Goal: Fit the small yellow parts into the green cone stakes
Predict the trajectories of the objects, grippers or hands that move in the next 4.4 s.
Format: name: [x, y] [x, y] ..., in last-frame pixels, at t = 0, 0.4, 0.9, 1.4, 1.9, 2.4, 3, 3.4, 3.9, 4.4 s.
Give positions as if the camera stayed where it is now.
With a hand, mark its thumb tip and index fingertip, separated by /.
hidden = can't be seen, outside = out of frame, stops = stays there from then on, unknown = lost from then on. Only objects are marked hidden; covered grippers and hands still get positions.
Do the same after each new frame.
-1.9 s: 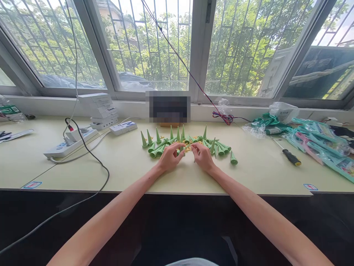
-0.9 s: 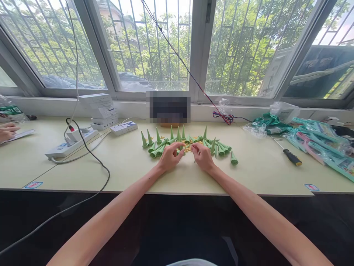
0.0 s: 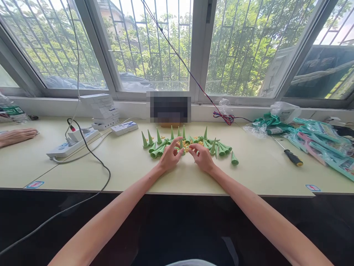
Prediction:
right hand: [189, 150]/[188, 148] [189, 151]/[188, 150] [188, 152]/[187, 151] [188, 151]/[187, 150] [188, 151]/[188, 151] [189, 151]/[188, 154] [189, 149]/[191, 157] [189, 148]/[191, 157] [189, 149]/[191, 155] [188, 151]/[188, 153]

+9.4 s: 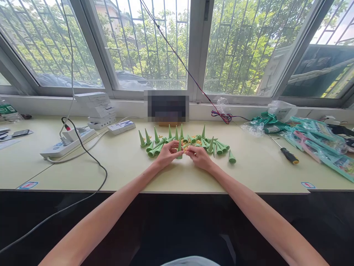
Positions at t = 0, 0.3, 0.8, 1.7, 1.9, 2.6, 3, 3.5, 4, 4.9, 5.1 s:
left hand: [185, 152]/[183, 147] [185, 152]/[183, 147] [184, 149]/[182, 146] [184, 151]/[182, 147] [184, 151]/[183, 147] [185, 151]/[183, 148] [184, 148]/[182, 148] [185, 149]/[184, 151] [184, 148]/[183, 152] stops

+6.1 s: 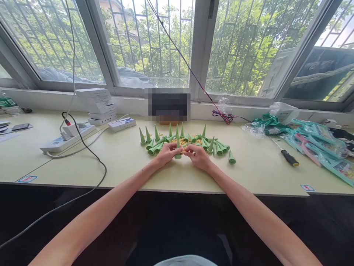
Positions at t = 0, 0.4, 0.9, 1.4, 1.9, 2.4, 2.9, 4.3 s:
left hand: [184, 148]/[184, 151] [184, 149]/[184, 151] [184, 150]/[184, 151] [185, 150]/[184, 152] [185, 150]/[185, 152] [181, 141]/[182, 150] [183, 144]/[183, 147] [184, 152]/[183, 150]
right hand: [184, 153]/[185, 155] [184, 153]/[185, 156] [185, 152]/[187, 157] [185, 152]/[188, 158] [185, 152]/[188, 158] [185, 148]/[187, 156] [184, 154]/[189, 157] [188, 146]/[190, 155]

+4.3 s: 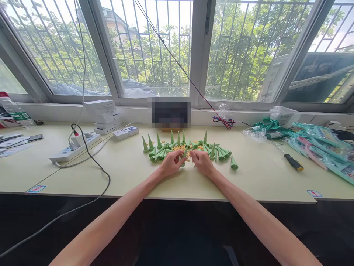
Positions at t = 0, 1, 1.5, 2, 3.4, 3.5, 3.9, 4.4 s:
green cone stake: [183, 160] [133, 139] [139, 144] stops
left hand: [187, 158]/[185, 157] [137, 139]/[133, 141] [143, 146]/[140, 147] [142, 148]/[137, 142] [183, 158]/[180, 157] [183, 158]/[180, 157] [183, 156]/[180, 156] [184, 153]/[185, 157]
right hand: [190, 152]/[193, 161] [188, 154]/[192, 165] [188, 155]/[192, 165] [188, 154]/[193, 164] [194, 150]/[193, 154] [194, 151]/[193, 154] [193, 155]/[189, 149] [193, 154]/[187, 148]

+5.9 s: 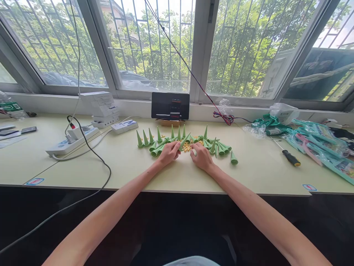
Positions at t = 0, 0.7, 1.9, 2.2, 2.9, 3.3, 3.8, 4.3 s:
left hand: [181, 143]/[178, 152] [181, 143]/[179, 151] [181, 143]/[179, 149] [181, 143]/[181, 149] [185, 146]/[183, 150] [185, 147]/[184, 150] stops
right hand: [192, 150]/[189, 148] [190, 153]/[186, 151] [188, 154]/[186, 155] [188, 151]/[187, 153] [192, 146]/[189, 147] stops

